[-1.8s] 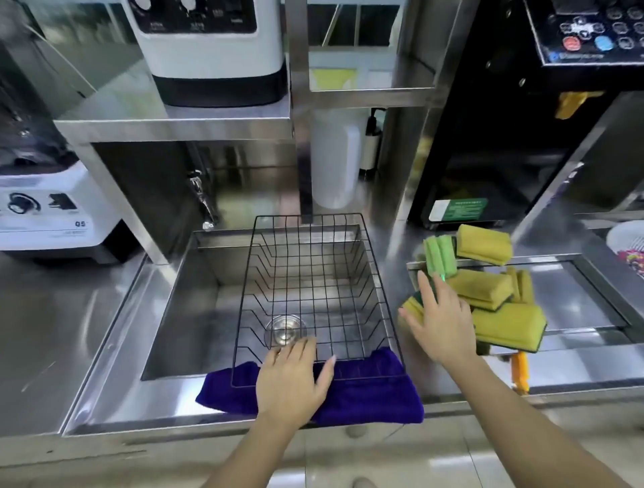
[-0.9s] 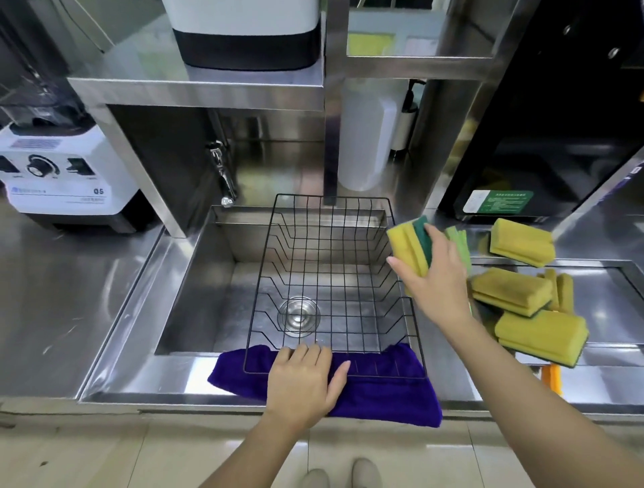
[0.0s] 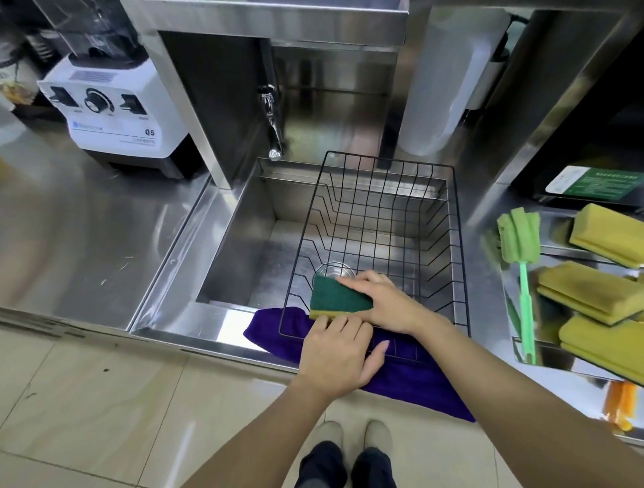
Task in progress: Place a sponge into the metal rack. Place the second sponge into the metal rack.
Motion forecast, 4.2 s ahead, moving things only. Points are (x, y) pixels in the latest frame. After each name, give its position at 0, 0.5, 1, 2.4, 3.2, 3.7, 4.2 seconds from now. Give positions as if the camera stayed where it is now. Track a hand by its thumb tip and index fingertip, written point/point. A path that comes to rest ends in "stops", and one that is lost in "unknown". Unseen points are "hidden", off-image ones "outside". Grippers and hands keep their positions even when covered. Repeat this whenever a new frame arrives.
yellow and green sponge: (591, 293) (591, 293) (591, 293) (374, 244) (352, 261) (346, 264) (347, 263)
left hand: (382, 331)/(358, 331) (381, 331)/(362, 318) (381, 332)/(358, 322) (380, 330)/(358, 333) (379, 331)/(359, 335) (380, 330)/(358, 334) (397, 342)/(379, 328)
right hand: (343, 312)/(336, 273) (357, 305)/(342, 278) (524, 256)/(542, 226) (376, 240)/(397, 222) (372, 257)/(380, 253) (363, 255)/(371, 258) (407, 246)/(414, 223)

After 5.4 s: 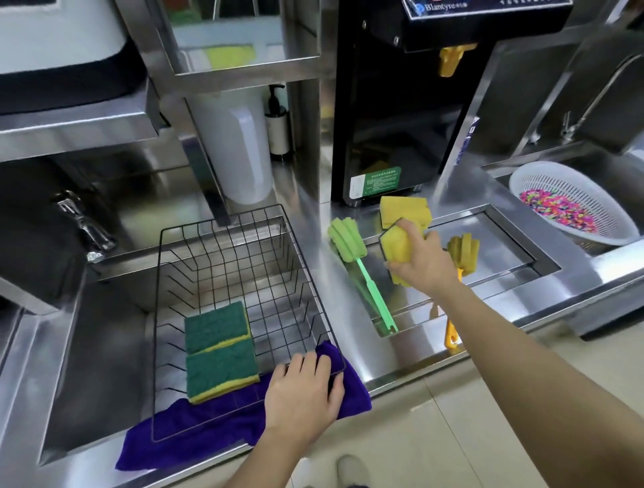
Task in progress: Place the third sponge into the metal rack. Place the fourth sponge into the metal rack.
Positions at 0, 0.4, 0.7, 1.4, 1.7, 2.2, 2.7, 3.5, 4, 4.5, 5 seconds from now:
yellow and dark green sponge: (399, 249) (326, 221) (252, 236) (212, 282) (211, 291) (216, 287) (217, 285) (214, 293) stops
left hand: (335, 371)/(319, 374) (309, 375)/(287, 366) (268, 372)/(243, 391) (275, 377)/(252, 389) (274, 374)/(251, 388) (272, 374)/(251, 390) (271, 374)/(249, 391) (270, 375)/(250, 391) (297, 367)/(272, 377) (347, 361)/(326, 367) (348, 357)/(325, 364)
right hand: (386, 261)/(398, 220) (316, 227)/(341, 184) (252, 248)/(265, 214) (224, 299)/(230, 270) (214, 298)/(231, 279) (228, 286)/(237, 264) (230, 281)/(237, 264) (229, 287)/(242, 256) (323, 237)/(327, 224) (393, 234)/(400, 206) (405, 240)/(403, 198)

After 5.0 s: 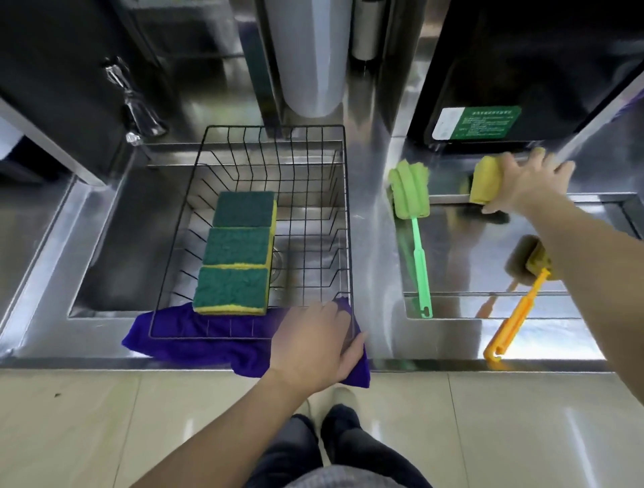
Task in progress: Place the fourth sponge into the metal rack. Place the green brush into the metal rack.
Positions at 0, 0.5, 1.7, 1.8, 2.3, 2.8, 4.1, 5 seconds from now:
yellow and green sponge: (495, 180) (426, 80) (283, 159) (279, 168) (256, 170) (256, 177) (250, 177) (250, 177)
green sponge brush: (417, 231) (417, 231) (417, 231) (417, 231) (417, 231) (417, 231) (419, 227) (291, 222)
left hand: (361, 325)/(333, 323) (357, 323)/(328, 318) (246, 300)/(228, 318) (247, 300)/(228, 319) (242, 298)/(226, 318) (242, 299)/(226, 320) (347, 322)/(319, 320) (300, 314)/(279, 320)
right hand: (484, 210)/(506, 154) (401, 107)/(448, 10) (276, 159)/(291, 146) (274, 167)/(289, 148) (253, 171)/(259, 167) (256, 174)/(286, 183) (409, 213)/(422, 197) (294, 211)/(312, 177)

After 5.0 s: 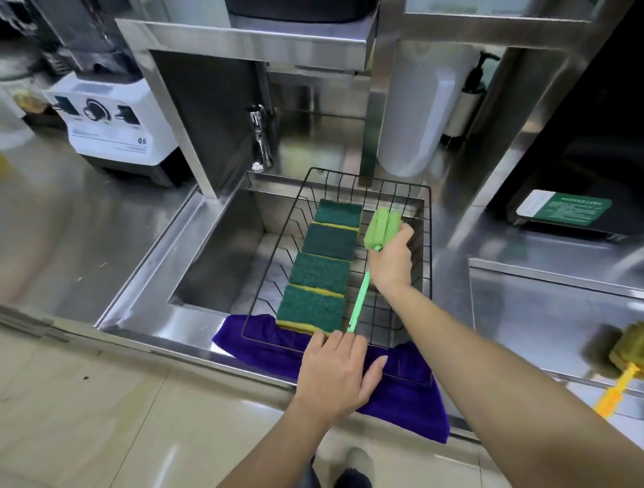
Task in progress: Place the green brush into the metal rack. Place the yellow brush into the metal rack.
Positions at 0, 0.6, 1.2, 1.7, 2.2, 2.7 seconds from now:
yellow sponge brush with orange handle: (628, 374) (628, 374) (628, 374) (624, 385) (579, 289) (399, 240)
left hand: (378, 347)/(353, 349) (376, 344)/(352, 354) (451, 361)/(416, 353) (437, 362)/(414, 355) (435, 367)/(400, 360) (398, 352)/(365, 353)
right hand: (378, 252)/(399, 226) (367, 270)/(380, 249) (496, 239)/(528, 213) (605, 371)/outside (568, 278)/(589, 263) (394, 235)/(425, 196)

